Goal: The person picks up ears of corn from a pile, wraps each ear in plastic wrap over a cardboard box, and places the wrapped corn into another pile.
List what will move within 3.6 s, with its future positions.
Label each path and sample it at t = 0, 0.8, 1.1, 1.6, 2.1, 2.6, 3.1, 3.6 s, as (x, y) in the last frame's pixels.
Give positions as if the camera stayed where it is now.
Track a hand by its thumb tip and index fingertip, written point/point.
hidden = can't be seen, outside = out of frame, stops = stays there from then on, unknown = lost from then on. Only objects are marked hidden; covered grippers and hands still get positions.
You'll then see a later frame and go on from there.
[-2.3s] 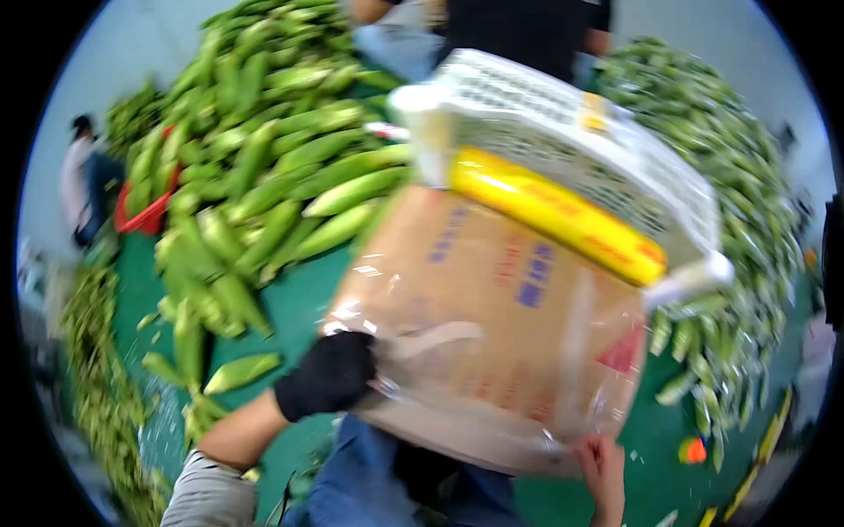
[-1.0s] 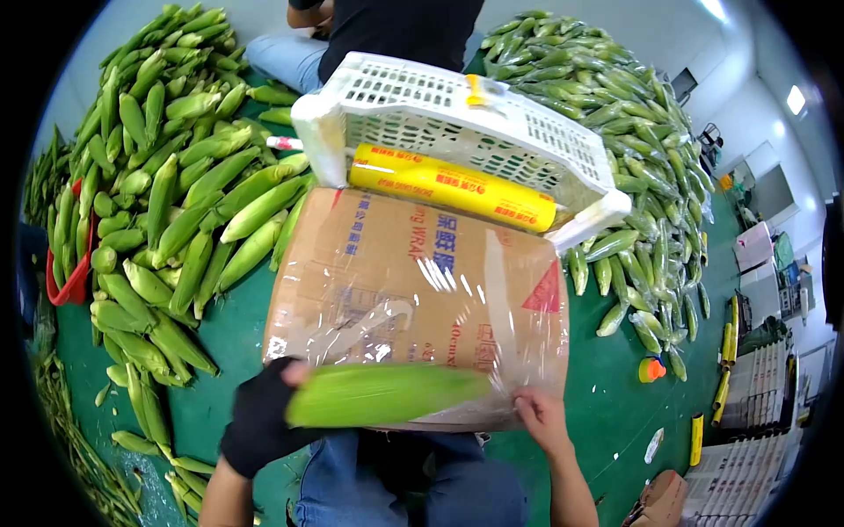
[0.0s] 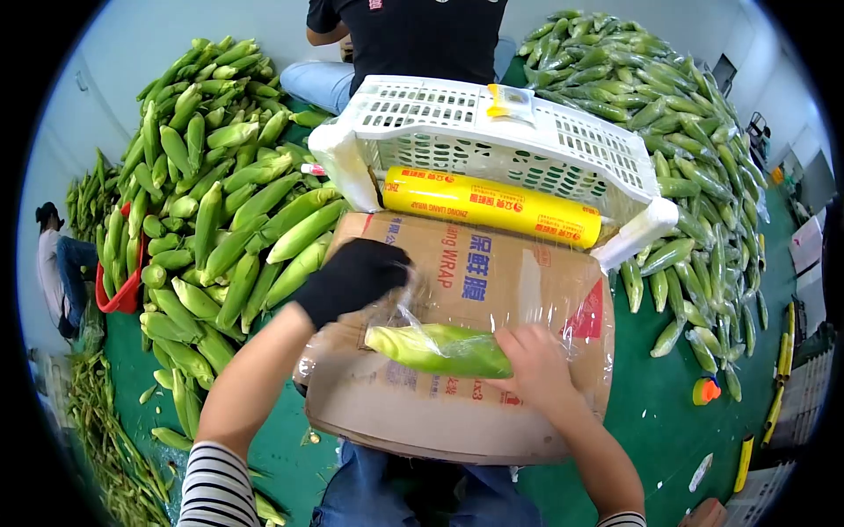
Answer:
green ear of corn: (446, 350) (465, 405) (468, 317) (494, 432) (445, 393) (536, 404) (635, 395) hidden
left hand: (403, 272)/(403, 269) (454, 430)/(461, 374) (471, 281)/(480, 251) (457, 263)/(455, 225) (434, 290)/(426, 283) (432, 371)/(434, 344) (555, 461)/(588, 409) (436, 393)/(448, 348)
right hand: (487, 377)/(499, 333) (465, 436)/(472, 389) (483, 347)/(494, 300) (510, 470)/(517, 407) (481, 394)/(427, 395) (630, 375)/(621, 376) (628, 409)/(595, 392) (655, 306)/(649, 303)

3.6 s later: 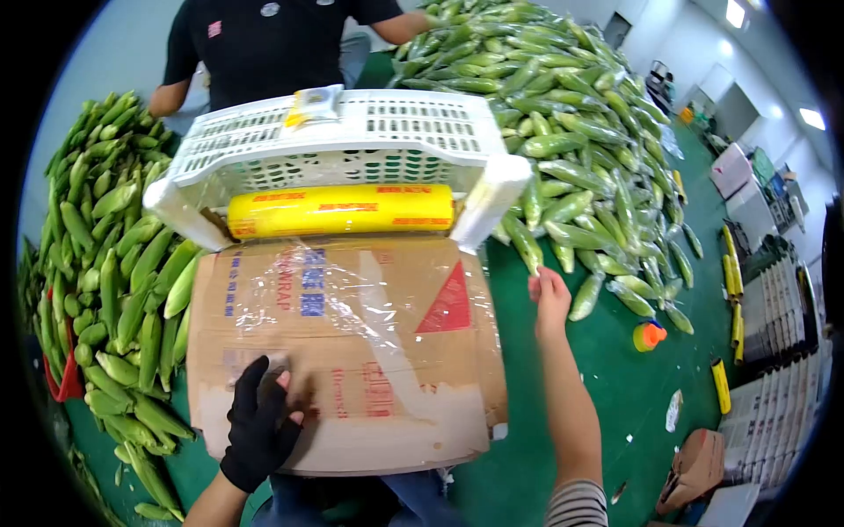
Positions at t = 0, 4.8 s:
left hand: (294, 419)/(283, 374) outside
right hand: (544, 273)/(537, 271) (417, 459)/(423, 458)

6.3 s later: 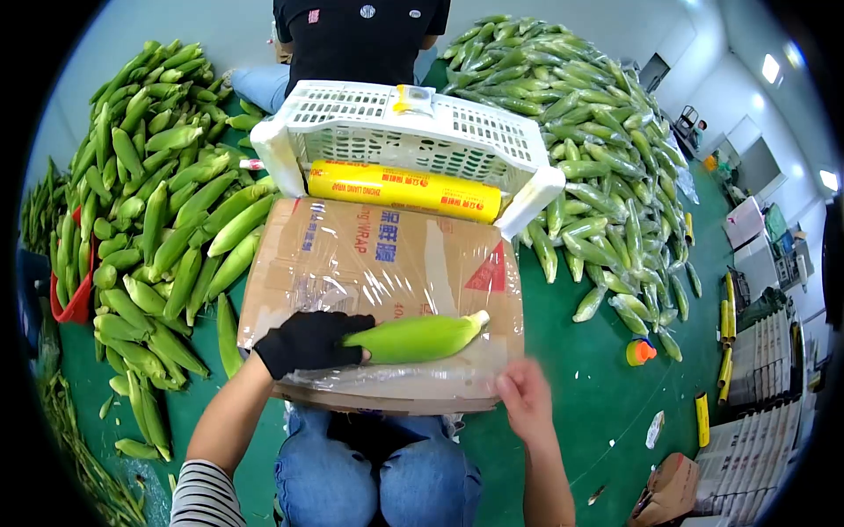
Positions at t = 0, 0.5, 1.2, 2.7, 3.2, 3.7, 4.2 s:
green ear of corn: (411, 339) (370, 317) (384, 312) (378, 307) (438, 332) (529, 289) hidden
left hand: (368, 361)/(370, 323) (281, 325)/(281, 316) (373, 290)/(368, 260) (345, 244)/(340, 223) (327, 324)/(343, 339) (464, 373)/(473, 317) (373, 333)/(377, 294)
right hand: (480, 386)/(488, 364) (420, 340)/(412, 293) (392, 338)/(395, 288) (396, 311)/(343, 335) (511, 301)/(514, 289) (529, 309)/(498, 298) (537, 245)/(538, 235)

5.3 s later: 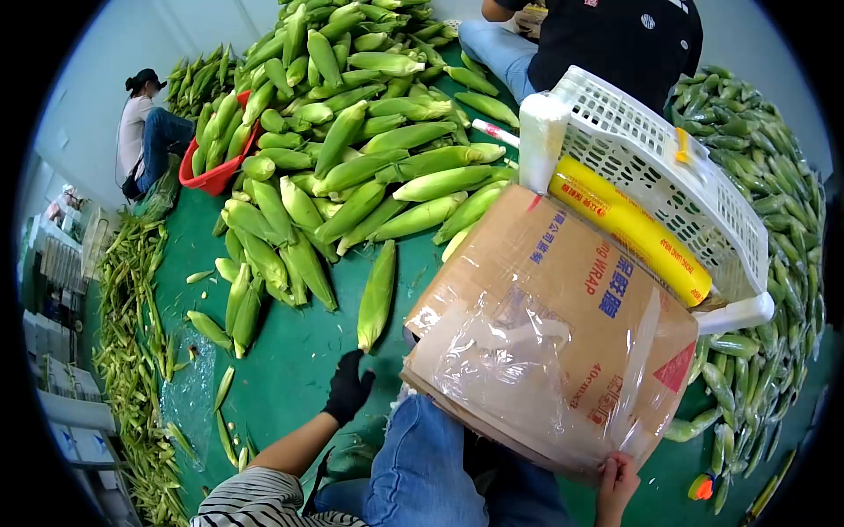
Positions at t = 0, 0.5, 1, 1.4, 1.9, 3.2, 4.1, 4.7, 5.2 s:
green ear of corn: (377, 295) (363, 268) (639, 407) (607, 368) (615, 413) (621, 438) (675, 408) hidden (698, 469)
left hand: (374, 373)/(363, 347) (352, 316)/(342, 294) (553, 415)/(600, 373) (478, 356)/(476, 337) (540, 408)/(565, 369) (617, 297)/(623, 263) (518, 273)/(526, 279) (623, 506)/(655, 462) (618, 405)/(632, 389)
right hand: (612, 461)/(610, 460) (608, 460)/(608, 456) (644, 458)/(654, 440) (621, 374)/(630, 361) (590, 404)/(600, 401) (558, 493)/(574, 447) (620, 458)/(646, 433) (672, 505)/(675, 478) (662, 462)/(653, 474)

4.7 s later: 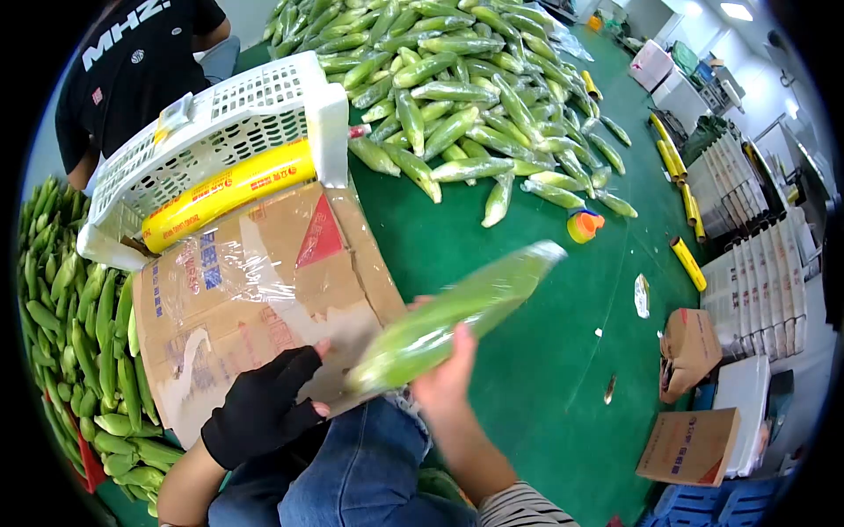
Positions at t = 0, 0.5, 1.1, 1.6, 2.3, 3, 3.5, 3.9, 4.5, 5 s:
green ear of corn: (517, 294) (517, 294) (468, 218) (471, 227) (468, 222) (459, 220) stops
green ear of corn: (451, 320) (495, 242) (438, 191) (438, 191) (435, 222) (434, 233) stops
left hand: (320, 411)/(312, 344) (271, 331)/(271, 308) (270, 335)/(273, 321) (271, 332)/(271, 321) (271, 332)/(273, 318) (271, 339)/(272, 325) (171, 331)/(154, 308) (141, 381)/(135, 377) (189, 461)/(184, 467) (176, 465)/(182, 459)
right hand: (465, 321)/(439, 298) (493, 268)/(508, 279) (454, 219)/(463, 216) (472, 280)/(481, 255) (430, 270)/(452, 268) (451, 263)/(468, 249) (282, 276)/(280, 264) (341, 325)/(346, 323) (329, 401)/(335, 392) (334, 396)/(339, 392)

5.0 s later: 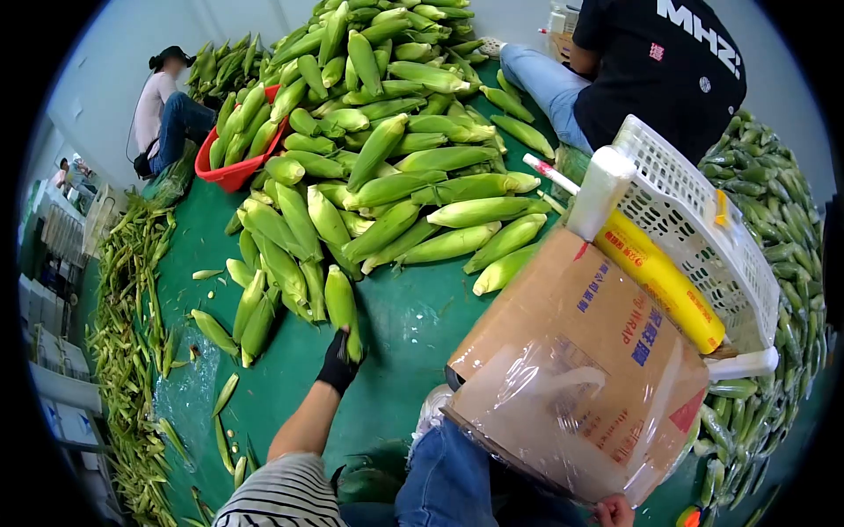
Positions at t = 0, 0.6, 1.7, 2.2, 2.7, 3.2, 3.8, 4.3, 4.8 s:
green ear of corn: (342, 307) (629, 473) (620, 457) (610, 424) (658, 474) (663, 469) (718, 459) hidden hidden
left hand: (346, 328)/(352, 327) (556, 470)/(600, 441) (589, 459)/(622, 416) (623, 339)/(639, 321) (661, 428)/(675, 384) (607, 409)/(589, 423) (653, 500)/(686, 469) (606, 339)/(624, 312) (554, 367)/(556, 356)
right hand: (601, 507)/(601, 505) (601, 511)/(603, 511) (599, 470)/(626, 431) (606, 451)/(626, 412) (648, 475)/(605, 467) (684, 485)/(680, 465) (706, 458)/(699, 448) (678, 417)/(690, 403) (649, 450)/(673, 429)

